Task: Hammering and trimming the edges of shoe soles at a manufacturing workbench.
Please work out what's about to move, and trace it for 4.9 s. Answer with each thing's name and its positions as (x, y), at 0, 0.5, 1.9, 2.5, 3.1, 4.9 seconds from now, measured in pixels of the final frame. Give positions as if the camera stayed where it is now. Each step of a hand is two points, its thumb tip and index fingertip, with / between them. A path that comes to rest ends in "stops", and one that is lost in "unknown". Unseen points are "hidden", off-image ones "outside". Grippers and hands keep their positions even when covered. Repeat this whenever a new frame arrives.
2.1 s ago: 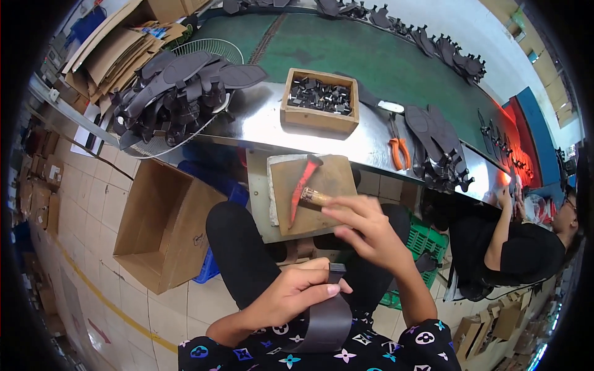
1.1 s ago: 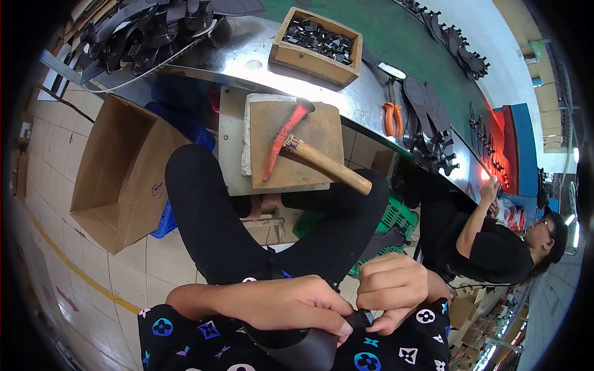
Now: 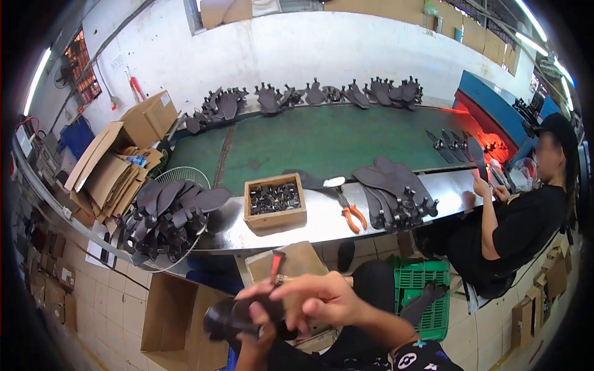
red-headed hammer with wooden handle: (283, 276) (392, 295) (361, 300) (302, 235) (286, 272) (284, 282)
dark shoe sole: (243, 317) (286, 293) (271, 285) (293, 293) (301, 310) (312, 368)
small black heel tip: hidden hidden (309, 322) (290, 248) hidden (322, 335)
left hand: (257, 307)/(252, 286) (288, 260)/(255, 241) (290, 322)/(306, 289) (294, 258)/(288, 248) (290, 274)/(287, 262) (319, 351)/(325, 343)
right hand: (300, 316)/(274, 283) (388, 307)/(388, 302) (314, 335)/(307, 311) (295, 253)/(295, 244) (300, 273)/(292, 263) (307, 290)/(296, 274)

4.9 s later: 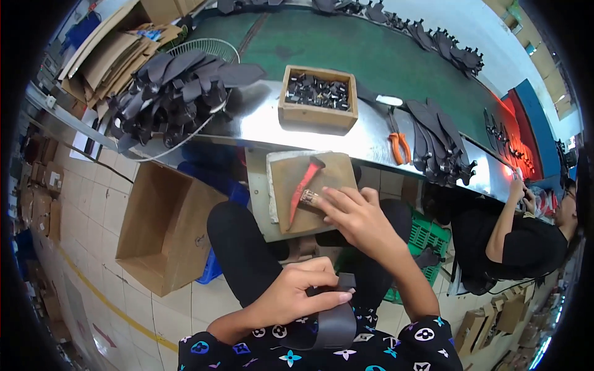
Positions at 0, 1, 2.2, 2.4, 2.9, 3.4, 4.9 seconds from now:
red-headed hammer with wooden handle: (316, 198) (326, 203) (327, 218) (403, 244) (445, 280) (445, 203) (297, 175)
dark shoe sole: hidden hidden (278, 226) (302, 219) (298, 217) (298, 217) (316, 227)
small black heel tip: (346, 279) (355, 291) hidden hidden hidden hidden hidden
left hand: (339, 300)/(346, 290) (347, 307)/(346, 303) (268, 179)/(269, 163) (302, 190)/(285, 165) (310, 93)/(308, 93) (363, 165)/(379, 154) (305, 188)/(301, 169)
right hand: (334, 215)/(328, 191) (370, 301)/(353, 278) (343, 239)/(354, 213) (388, 247)/(390, 241) (426, 266)/(427, 264) (406, 219)/(408, 193) (321, 188)/(317, 173)

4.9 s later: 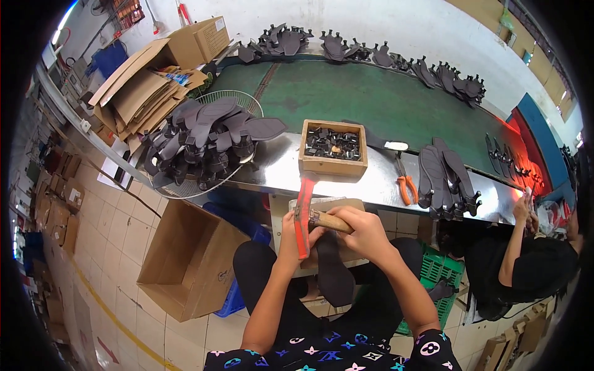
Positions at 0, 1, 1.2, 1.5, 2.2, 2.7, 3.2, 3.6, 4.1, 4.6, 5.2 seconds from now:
red-headed hammer with wooden handle: (316, 218) (347, 233) (386, 235) (366, 234) (333, 230) (338, 236) (338, 236) (338, 236) (338, 236) (396, 219) (414, 207)
dark shoe sole: (332, 264) (332, 263) (331, 263) (332, 264) (343, 344) outside outside outside (371, 339) (334, 244) (341, 253)
small black heel tip: hidden (325, 220) (325, 222) (326, 221) (352, 298) (370, 334) (381, 340) (383, 333) (377, 292) hidden hidden
left hand: (323, 229)/(319, 213) (325, 229)/(326, 220) (330, 246)/(304, 193) (330, 245)/(304, 196) (350, 316)/(356, 318) (360, 348)/(373, 353) (365, 360)/(372, 361) (373, 352)/(358, 356) (374, 309)/(366, 309) (318, 216)/(317, 208) (326, 228)/(318, 205)
right hand: (337, 229)/(333, 216) (355, 267)/(356, 237) (377, 268)/(381, 241) (368, 268)/(374, 235) (355, 247)/(340, 230) (373, 345)/(359, 330) (383, 354)/(371, 333) (390, 343)/(376, 314) (367, 286)/(380, 231) (389, 264)/(390, 249) (397, 255)/(401, 249)

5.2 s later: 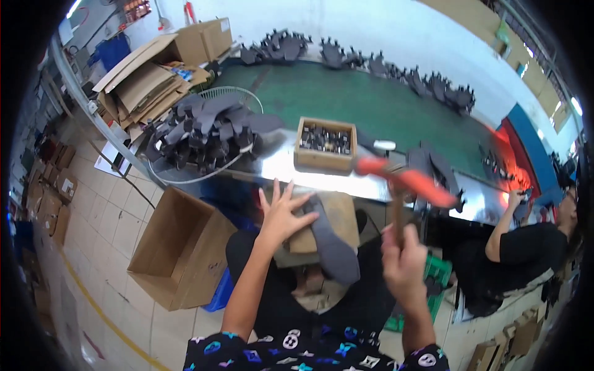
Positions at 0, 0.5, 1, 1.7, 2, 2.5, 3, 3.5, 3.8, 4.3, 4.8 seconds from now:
red-headed hammer with wooden handle: (399, 190) (317, 236) (338, 229) (338, 229) (338, 229) (338, 229) (338, 229) (379, 257) (404, 239) (372, 211) (387, 211)
dark shoe sole: (330, 243) (333, 336) (349, 325) (197, 127) (193, 90) hidden hidden hidden hidden hidden hidden
dark shoe sole: hidden hidden hidden hidden hidden (429, 275) (426, 291) stops
dark shoe sole: hidden hidden hidden hidden hidden hidden (466, 179) (334, 247) (331, 235) (273, 246) (326, 234)
square brown work block: (320, 223) (320, 223) (320, 223) (320, 223) (320, 223) (320, 223) (320, 223) (320, 223) (320, 223) (310, 230) (319, 220)
left hand: (317, 217)/(309, 196) (338, 308)/(343, 308) (346, 305)/(346, 298) (147, 111)/(147, 115) (144, 111)/(152, 114) (454, 228)/(453, 200) (456, 167)/(455, 159) (325, 182)/(326, 177) (318, 191)/(317, 187) (261, 200)/(273, 203) (315, 196)/(301, 175)
right hand: (385, 237)/(388, 232) (342, 248)/(339, 232) (363, 297)/(348, 278) (421, 213)/(417, 211) (453, 203)/(454, 197) (429, 296)/(431, 291) (414, 276)/(420, 271) (372, 276)/(386, 268) (372, 261)/(376, 253) (338, 238)/(341, 229) (357, 232)/(365, 221)

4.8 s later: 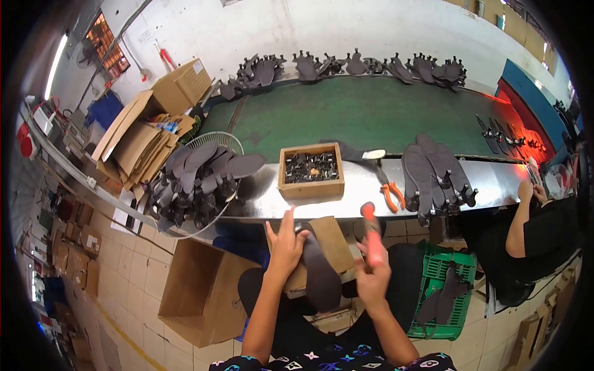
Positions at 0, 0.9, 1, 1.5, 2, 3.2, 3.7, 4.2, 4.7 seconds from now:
red-headed hammer with wooden handle: (373, 241) (465, 278) (459, 277) (416, 240) (388, 254) (314, 218) (303, 235) (329, 241) (345, 243)
dark shoe sole: (318, 269) (312, 251) (312, 251) (312, 251) (312, 251) (320, 282) stops
small black heel tip: hidden hidden hidden (332, 264) hidden (310, 238) stops
left hand: (309, 229)/(293, 209) (321, 164)/(318, 161) (317, 154)/(314, 154) (334, 281)/(282, 221) (324, 300)/(329, 287) (313, 245)/(309, 234) (313, 248)/(308, 237) (311, 247)/(313, 235) (315, 260)/(291, 220)
right hand: (357, 257)/(364, 244) (426, 283)/(428, 271) (418, 280)/(425, 256) (353, 277)/(348, 252) (336, 302)/(333, 286) (315, 240)/(314, 229) (319, 252)/(318, 240) (338, 275)/(335, 246) (348, 281)/(346, 252)

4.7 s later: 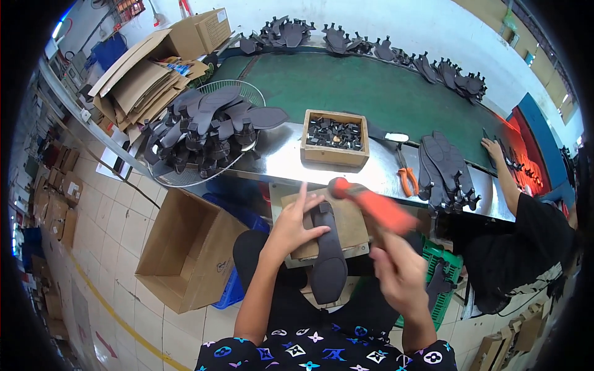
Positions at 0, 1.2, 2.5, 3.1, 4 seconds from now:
red-headed hammer with wooden handle: (376, 213) (335, 232) stops
dark shoe sole: (328, 255) (335, 341) (212, 96) hidden hidden
dark shoe sole with shiny heel: (381, 134) (381, 134) (381, 134) (340, 112) (269, 202)
small black heel tip: (324, 208) (353, 294) hidden hidden hidden
left hand: (327, 228)/(308, 182) (353, 311)/(355, 310) (197, 141)/(174, 131) (327, 183)/(307, 139) (233, 190)/(222, 160)
right hand: (377, 253)/(380, 222) (354, 274)/(341, 253) (402, 138)/(408, 126) (385, 140)/(377, 114) (322, 248)/(329, 199)

